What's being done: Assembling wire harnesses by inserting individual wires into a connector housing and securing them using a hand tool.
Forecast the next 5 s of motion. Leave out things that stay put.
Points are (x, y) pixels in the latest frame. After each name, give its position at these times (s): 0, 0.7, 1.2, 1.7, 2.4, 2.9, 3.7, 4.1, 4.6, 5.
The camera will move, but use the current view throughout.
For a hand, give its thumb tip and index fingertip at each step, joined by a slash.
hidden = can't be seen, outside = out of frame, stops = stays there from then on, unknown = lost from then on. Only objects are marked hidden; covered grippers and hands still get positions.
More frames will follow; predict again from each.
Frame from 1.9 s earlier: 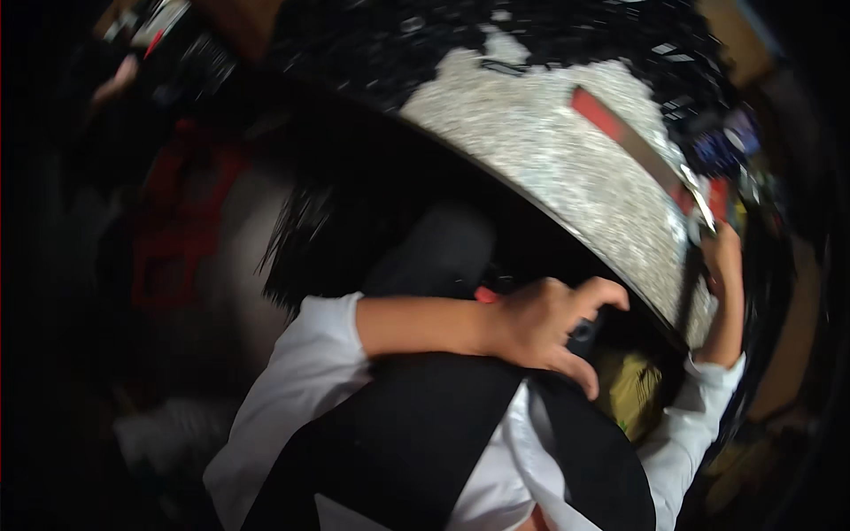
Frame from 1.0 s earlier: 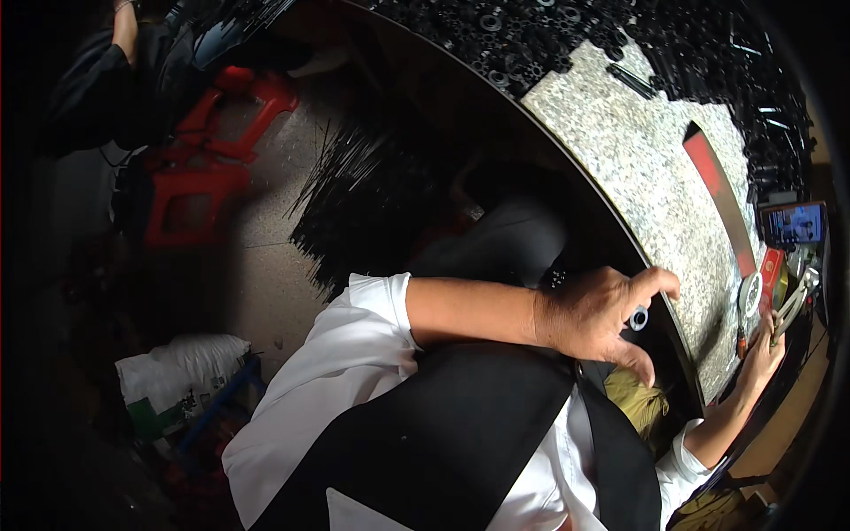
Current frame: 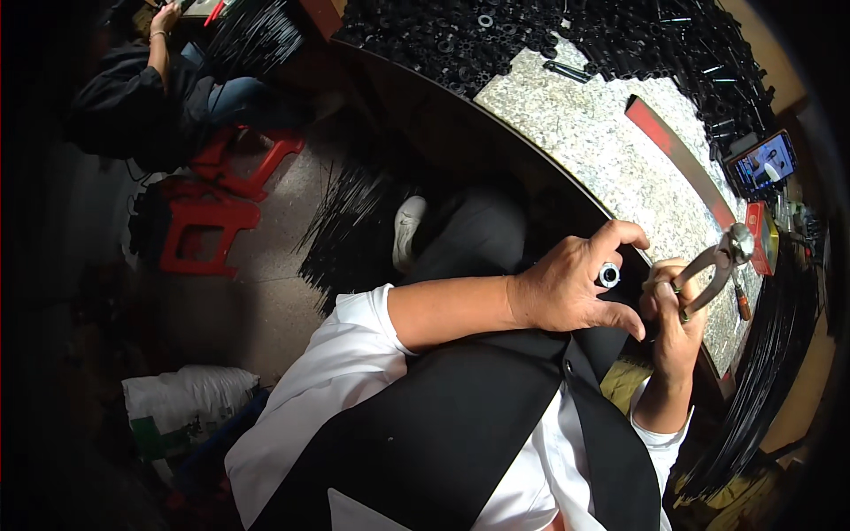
green-handled pincers: (705, 277) (692, 275) (674, 258) (720, 284) (683, 319) (647, 320) (641, 318) (631, 332) (625, 253) (597, 290)
black wire bundle with round hub: (608, 275) (610, 258) (589, 279) (619, 295) (604, 279) (587, 287) (589, 286) (591, 285) (574, 248) (581, 247)
left hand: (635, 341)/(641, 240) (635, 315)/(635, 222) (620, 340)/(629, 247) (637, 353)/(656, 244) (627, 354)/(635, 225) (607, 346)/(628, 232) (605, 361)/(624, 227) (622, 348)/(624, 227) (611, 327)/(612, 204) (617, 317)/(620, 233)
right hand: (661, 285)/(658, 280) (645, 280)/(639, 275) (647, 260)/(638, 256) (657, 260)/(657, 258) (616, 291)/(618, 282) (606, 296)/(611, 294) (601, 297)/(615, 283) (587, 304)/(610, 293) (605, 313)/(633, 261) (636, 327)/(651, 280)

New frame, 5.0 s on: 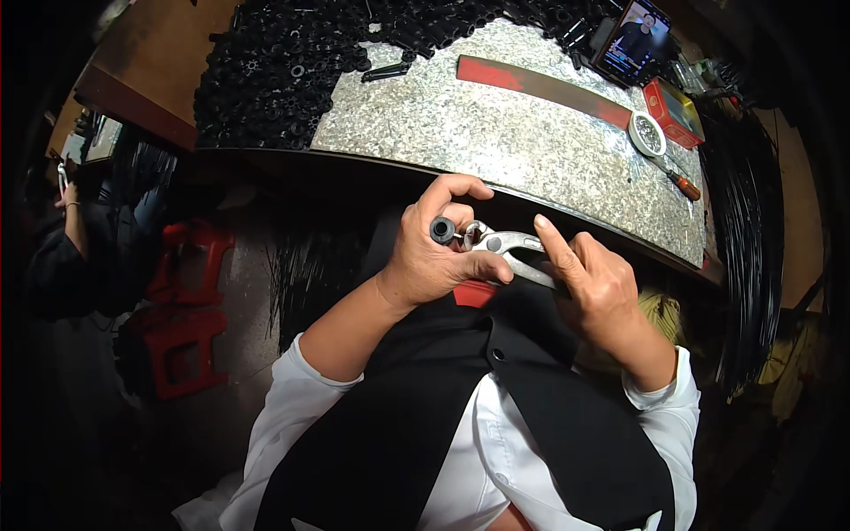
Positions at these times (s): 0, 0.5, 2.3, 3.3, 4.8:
green-handled pincers: (518, 252) (524, 247) (618, 186) stops
left hand: (513, 276)/(482, 194) (523, 271)/(484, 190) (153, 202)/(202, 132) (361, 194)/(346, 192) (394, 211)/(378, 200)
right hand: (561, 271)/(541, 220) (573, 252)/(546, 213) (746, 216)/(756, 201) (774, 227)/(777, 229) (821, 235)/(822, 231)

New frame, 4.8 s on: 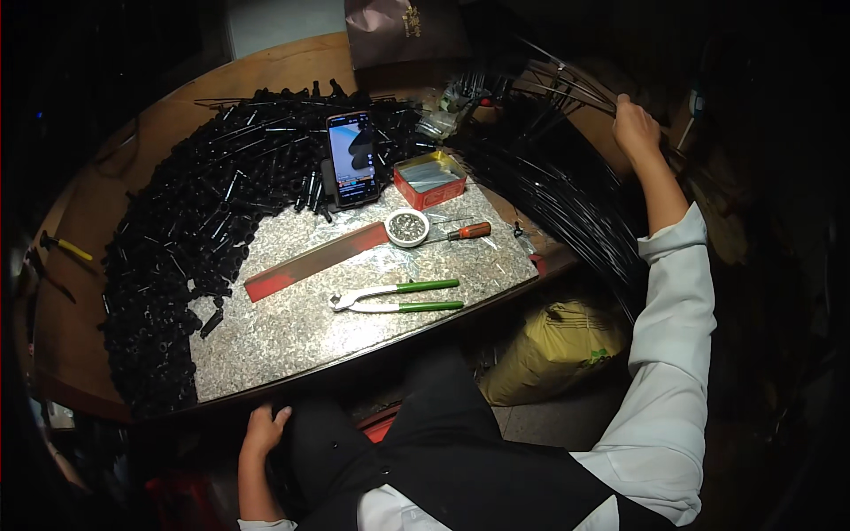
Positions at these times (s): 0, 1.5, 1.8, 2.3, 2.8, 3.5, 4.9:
bunch of thin black wire ribs: (614, 109) (245, 265) (246, 262) (231, 263) (221, 272) (248, 235) (324, 316)
left hand: (288, 410)/(275, 407) (254, 245)/(250, 236) (252, 242)/(253, 233) (246, 236)/(221, 225) (233, 244)/(228, 234) (258, 202)/(254, 196) (356, 373)/(340, 323)
right hand: (626, 116)/(625, 111) (240, 237)/(253, 258) (247, 231)/(264, 249) (243, 239)/(258, 241) (534, 97)/(541, 101) (343, 354)/(329, 345) (395, 392)/(389, 374)

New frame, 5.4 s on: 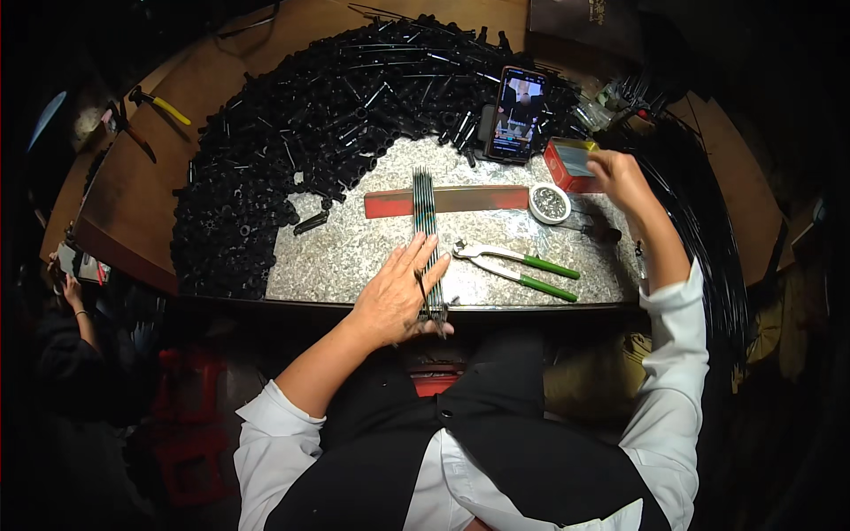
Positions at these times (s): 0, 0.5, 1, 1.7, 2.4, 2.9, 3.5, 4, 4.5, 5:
right hand: (588, 167)/(587, 160) (591, 159)/(585, 153) (542, 170)/(541, 165) (461, 198)/(473, 186) (593, 160)/(591, 161) (572, 152)/(565, 145) (490, 177)/(473, 166) (488, 178)/(469, 167) (484, 179)/(466, 168) (484, 178)/(461, 167)

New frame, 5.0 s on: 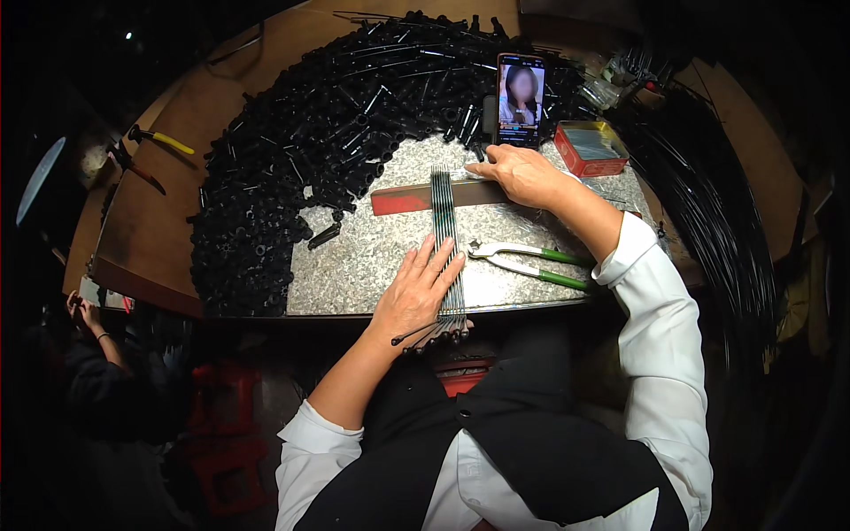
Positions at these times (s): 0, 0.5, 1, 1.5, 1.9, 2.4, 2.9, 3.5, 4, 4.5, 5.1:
left hand: (463, 320)/(458, 256) (469, 321)/(459, 255) (468, 323)/(460, 254) (470, 331)/(459, 252) (468, 330)/(459, 253) (466, 324)/(460, 258) (445, 305)/(467, 255) (458, 307)/(463, 252) (472, 321)/(462, 255) (446, 313)/(464, 252) (467, 320)/(460, 256)
right hand: (497, 175)/(472, 165) (491, 172)/(464, 161) (488, 169)/(463, 158) (486, 170)/(462, 159) (479, 177)/(458, 164) (513, 160)/(492, 146) (614, 144)/(612, 143) (616, 138)/(613, 136) (627, 138)/(624, 135) (624, 130)/(622, 130) (505, 174)/(486, 164)

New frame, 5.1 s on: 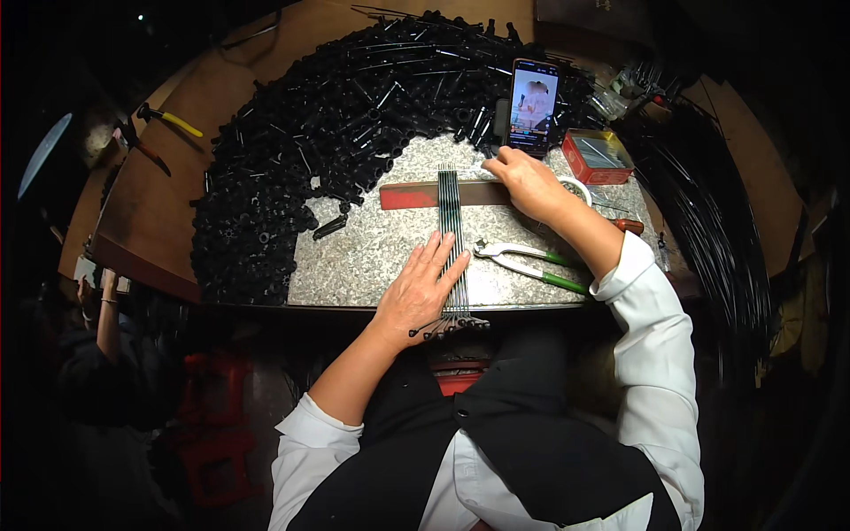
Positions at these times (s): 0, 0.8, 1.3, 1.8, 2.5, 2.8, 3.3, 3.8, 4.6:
left hand: (467, 318)/(463, 255) (462, 318)/(461, 254) (465, 321)/(464, 254) (465, 321)/(463, 253) (466, 321)/(463, 254) (466, 319)/(463, 254) (439, 284)/(465, 252) (469, 321)/(462, 255) (477, 361)/(484, 258)
right hand: (511, 176)/(494, 165) (493, 175)/(490, 170) (495, 176)/(493, 171) (488, 175)/(485, 171) (477, 172)/(466, 164) (481, 167)/(458, 153) (609, 147)/(605, 148) (611, 155)/(607, 154) (605, 172)/(604, 161)

